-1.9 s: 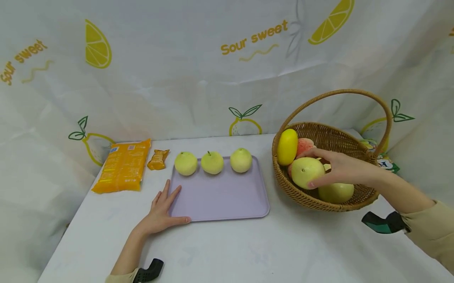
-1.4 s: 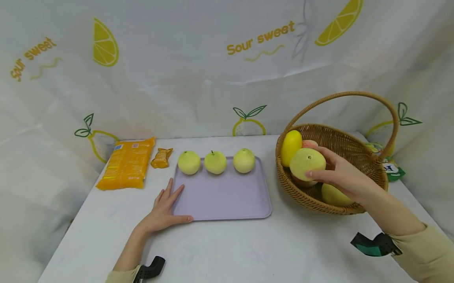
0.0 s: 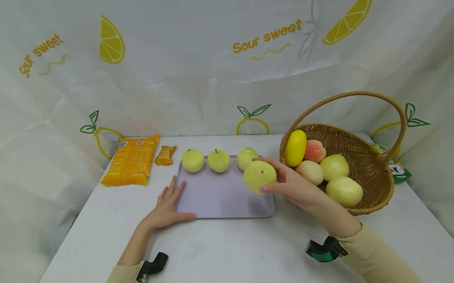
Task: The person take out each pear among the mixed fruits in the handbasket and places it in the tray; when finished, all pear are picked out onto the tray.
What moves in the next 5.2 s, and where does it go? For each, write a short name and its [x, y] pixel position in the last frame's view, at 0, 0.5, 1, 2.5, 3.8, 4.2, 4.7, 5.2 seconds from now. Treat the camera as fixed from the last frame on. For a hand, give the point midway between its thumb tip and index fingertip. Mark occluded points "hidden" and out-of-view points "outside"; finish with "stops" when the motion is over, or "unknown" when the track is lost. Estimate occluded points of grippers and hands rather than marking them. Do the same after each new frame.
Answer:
pale yellow pear: [260, 177] [239, 189] [225, 193] [191, 197] stops
right hand: [262, 174] [241, 185] [227, 190] [194, 193] [212, 193] [227, 196] [246, 204] [270, 206]

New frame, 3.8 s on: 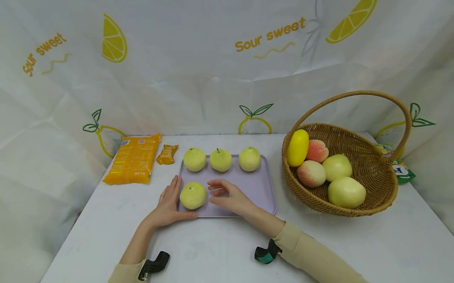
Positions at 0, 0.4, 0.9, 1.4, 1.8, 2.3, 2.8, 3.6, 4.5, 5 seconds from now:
pale yellow pear: [347, 193] [347, 193] [347, 193] [347, 193] [347, 193] [347, 193] [347, 193] [342, 193] [340, 196] [333, 191]
right hand: [214, 192] [229, 196] [248, 204] [272, 207] [304, 198] [325, 188] [337, 184] [347, 194] [347, 200] [342, 194]

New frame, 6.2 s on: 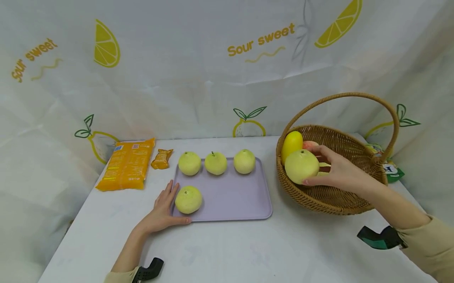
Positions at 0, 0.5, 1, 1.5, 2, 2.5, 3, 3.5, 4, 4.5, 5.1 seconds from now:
pale yellow pear: [302, 167] [290, 167] [269, 174] [253, 184] [237, 193] [227, 196] [223, 197] stops
right hand: [311, 165] [300, 165] [277, 175] [261, 185] [244, 195] [233, 197] [229, 198] [230, 198] [229, 198] [238, 196] [258, 199]

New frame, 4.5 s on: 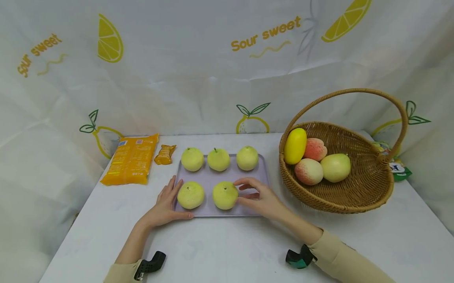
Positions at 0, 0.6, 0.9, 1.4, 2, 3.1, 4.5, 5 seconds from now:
right hand: [240, 193] [260, 197] [274, 191] [296, 182] [316, 166] [338, 157] [341, 171] [344, 173]

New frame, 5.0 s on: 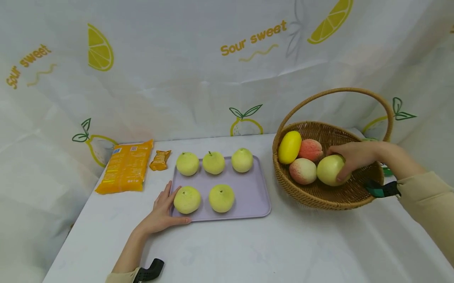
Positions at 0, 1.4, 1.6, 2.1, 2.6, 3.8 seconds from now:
pale yellow pear: [332, 170] [308, 169] [305, 169] [299, 163] [285, 167] [255, 197]
right hand: [336, 170] [316, 165] [313, 165] [305, 160] [289, 166] [260, 196]

